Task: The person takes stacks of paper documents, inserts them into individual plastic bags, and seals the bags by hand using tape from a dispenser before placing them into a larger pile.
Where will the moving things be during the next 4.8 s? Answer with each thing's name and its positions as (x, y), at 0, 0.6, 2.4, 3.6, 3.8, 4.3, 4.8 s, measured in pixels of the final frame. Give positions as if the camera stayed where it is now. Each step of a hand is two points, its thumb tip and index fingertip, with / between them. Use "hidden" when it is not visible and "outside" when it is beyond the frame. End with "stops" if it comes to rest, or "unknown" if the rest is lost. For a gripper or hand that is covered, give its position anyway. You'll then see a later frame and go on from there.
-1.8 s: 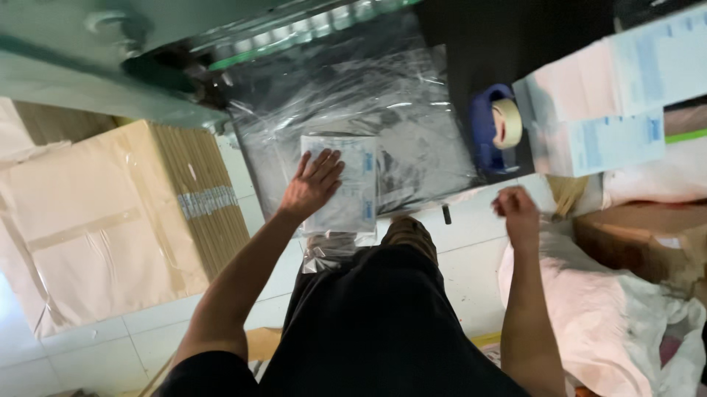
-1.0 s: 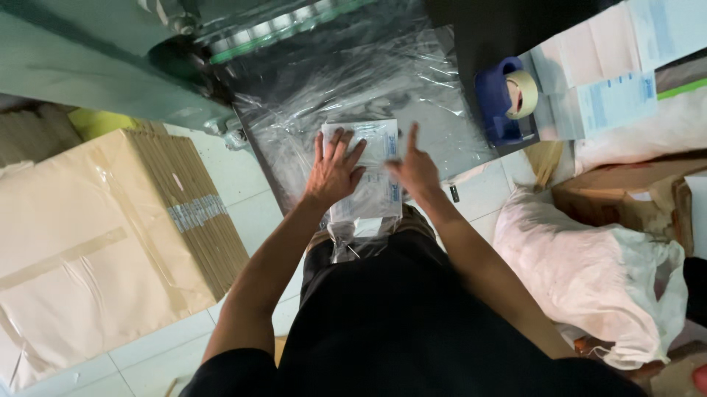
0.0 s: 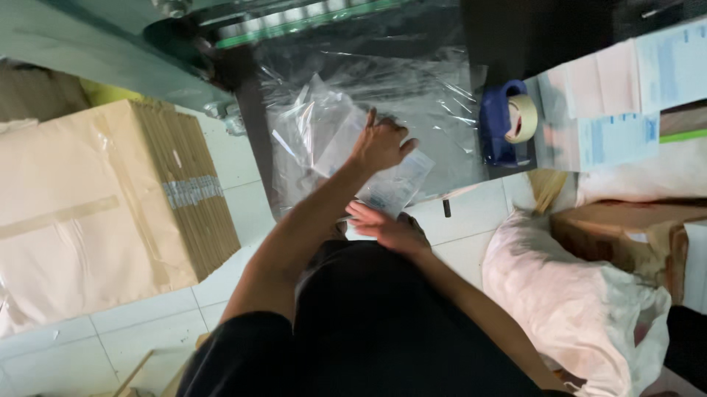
plastic-wrapped pack of printed forms: (373, 165) (361, 186) (362, 185) (357, 191) (356, 188) (358, 183) (357, 179)
left hand: (412, 141)/(402, 132) (315, 155)/(310, 160) (344, 119)/(346, 108) (339, 106)/(345, 105) (341, 121)/(343, 119) (339, 149)/(331, 111) (350, 176)/(349, 149)
right hand: (360, 225)/(358, 196) (392, 180)/(394, 160) (379, 118)/(375, 120) (340, 143)/(344, 145) (342, 142)/(340, 139) (337, 146)/(338, 139) (355, 177)/(348, 160)

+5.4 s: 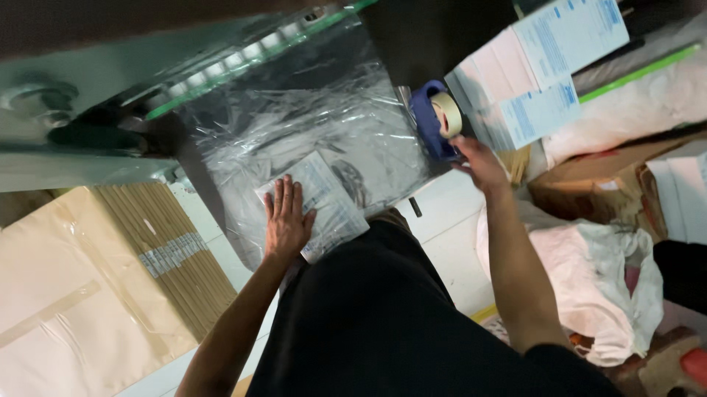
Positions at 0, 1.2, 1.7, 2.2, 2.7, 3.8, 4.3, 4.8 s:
left hand: (315, 209)/(298, 183) (302, 208)/(296, 188) (309, 199)/(300, 186) (294, 194)/(293, 195) (297, 193)/(297, 193) (297, 190)/(295, 191) (293, 186)/(292, 183) (304, 194)/(289, 165)
right hand: (453, 141)/(459, 138) (369, 200)/(366, 196) (312, 195)/(313, 191) (323, 173)/(318, 167) (316, 191)/(305, 177) (304, 194)/(304, 187) (311, 186)/(305, 181) (464, 175)/(464, 177)

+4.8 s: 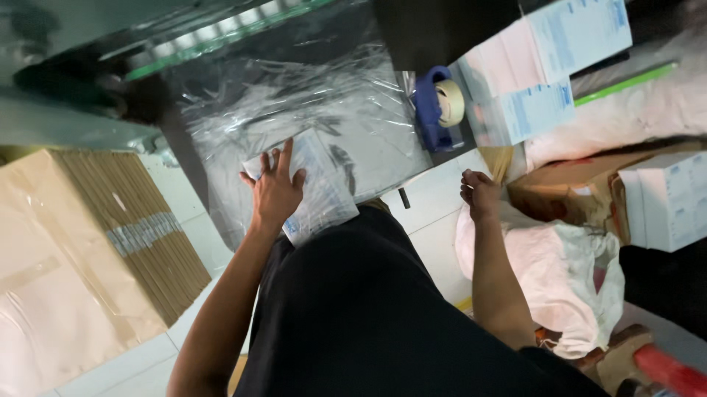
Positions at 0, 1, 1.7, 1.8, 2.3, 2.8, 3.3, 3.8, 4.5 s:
plastic-wrapped pack of printed forms: (304, 187) (304, 186) (303, 190) (305, 184) (306, 187) (301, 189) (301, 185) (275, 129) (228, 338)
left hand: (302, 171)/(289, 139) (297, 179)/(292, 156) (303, 192)/(295, 163) (307, 192)/(298, 163) (306, 197)/(298, 168) (322, 209)/(297, 166) (319, 231)/(321, 188) (293, 152)/(270, 108) outside/(188, 381)
right hand: (460, 166)/(460, 169) (468, 128)/(468, 125) (435, 170)/(434, 170) (396, 172)/(393, 165) (282, 161)/(304, 120) (363, 202)/(377, 180) (355, 215)/(358, 207) (348, 184)/(349, 156) (252, 299)/(244, 277)

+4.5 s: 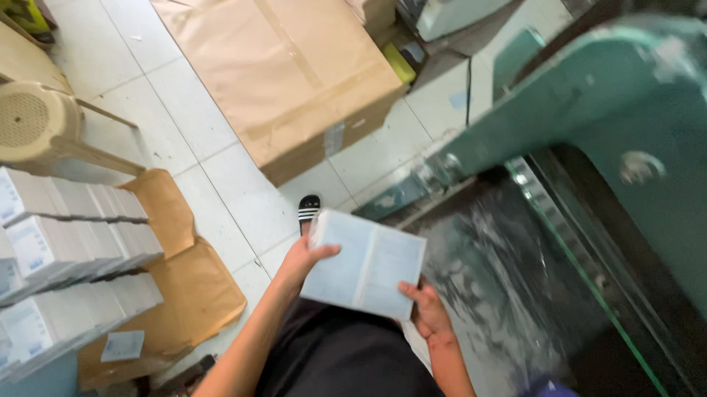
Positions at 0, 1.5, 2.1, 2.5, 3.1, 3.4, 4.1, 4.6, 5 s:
plastic-wrapped pack of printed forms: (365, 265) (381, 68) stops
clear plastic bag sheets: (503, 287) (503, 287) (503, 287) (503, 287) (497, 289) (497, 280) (503, 278) (495, 278) (490, 275)
left hand: (340, 247)/(332, 238) (360, 77)/(351, 60) (400, 235)/(409, 213) (467, 357)/(486, 335) (439, 257)/(439, 225) (443, 252)/(438, 227) (450, 221)/(449, 219) (443, 216)/(441, 214) (447, 227)/(442, 210)
right hand: (405, 282)/(404, 265) (380, 91)/(395, 102) (392, 286)/(403, 272) outside (493, 396)/outside (499, 391)/outside (508, 353)/(547, 375) (497, 327)/(524, 327) (521, 335)/(553, 343)

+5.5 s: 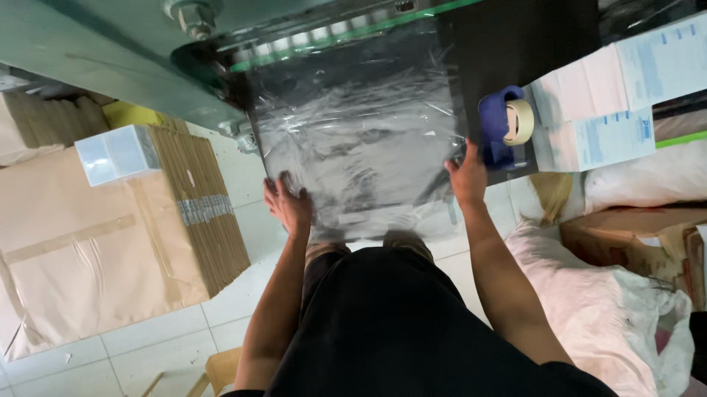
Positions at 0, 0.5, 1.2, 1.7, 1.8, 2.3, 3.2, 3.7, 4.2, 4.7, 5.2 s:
clear plastic bag sheets: (359, 138) (365, 135) (378, 144) (354, 120) (358, 121) (358, 138) (356, 127) stops
stack of white and blue forms: (613, 139) (613, 139) (613, 139) (613, 139) (613, 139) (613, 139) (609, 135) (642, 173) (429, 207) (350, 149) (355, 147)
left hand: (304, 194)/(281, 177) (295, 192)/(286, 171) (286, 217)/(280, 215) (297, 185)/(284, 174) (296, 182)/(284, 173) (297, 204)/(279, 186) (568, 152)/(538, 150) (601, 177)/(573, 164) (404, 223)/(391, 206) (338, 183)/(309, 151) (344, 181)/(314, 153)
right hand: (445, 162)/(466, 138) (435, 193)/(454, 171) (448, 197)/(466, 192) (432, 136)/(464, 110) (409, 165)/(428, 134) (474, 183)/(502, 159) (659, 146)/(637, 148) (637, 191)/(633, 187) (458, 205)/(454, 185) (383, 153)/(380, 119) (386, 160)/(390, 128)

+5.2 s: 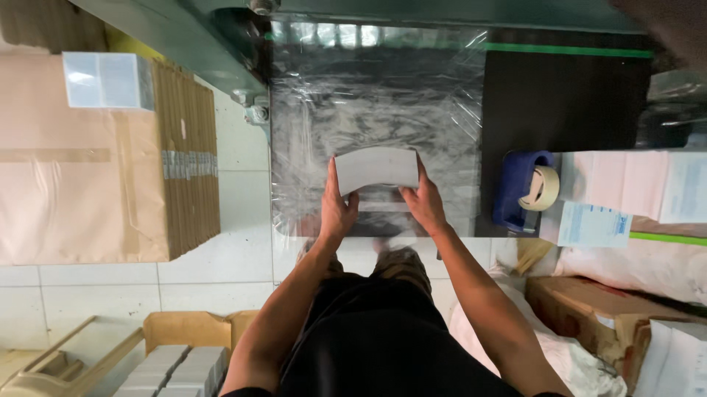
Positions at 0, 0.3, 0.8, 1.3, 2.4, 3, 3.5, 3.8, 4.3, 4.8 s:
stack of white and blue forms: (377, 170) (378, 179) (374, 181) (367, 195) (365, 195) (355, 144) (354, 153) stops
left hand: (353, 198)/(331, 161) (351, 203)/(332, 165) (347, 206)/(335, 168) (362, 225)/(316, 178) (356, 189)/(347, 167) (351, 138)/(340, 134) (346, 147)/(336, 144) (341, 147)/(330, 147) (348, 132)/(339, 143) (340, 132)/(337, 135)
right hand: (401, 189)/(415, 158) (403, 197)/(414, 164) (399, 194)/(405, 148) (381, 221)/(390, 175) (375, 188)/(386, 162) (361, 132)/(370, 125) (356, 142)/(367, 135) (356, 143)/(365, 141) (351, 134)/(357, 146) (357, 133)/(368, 136)

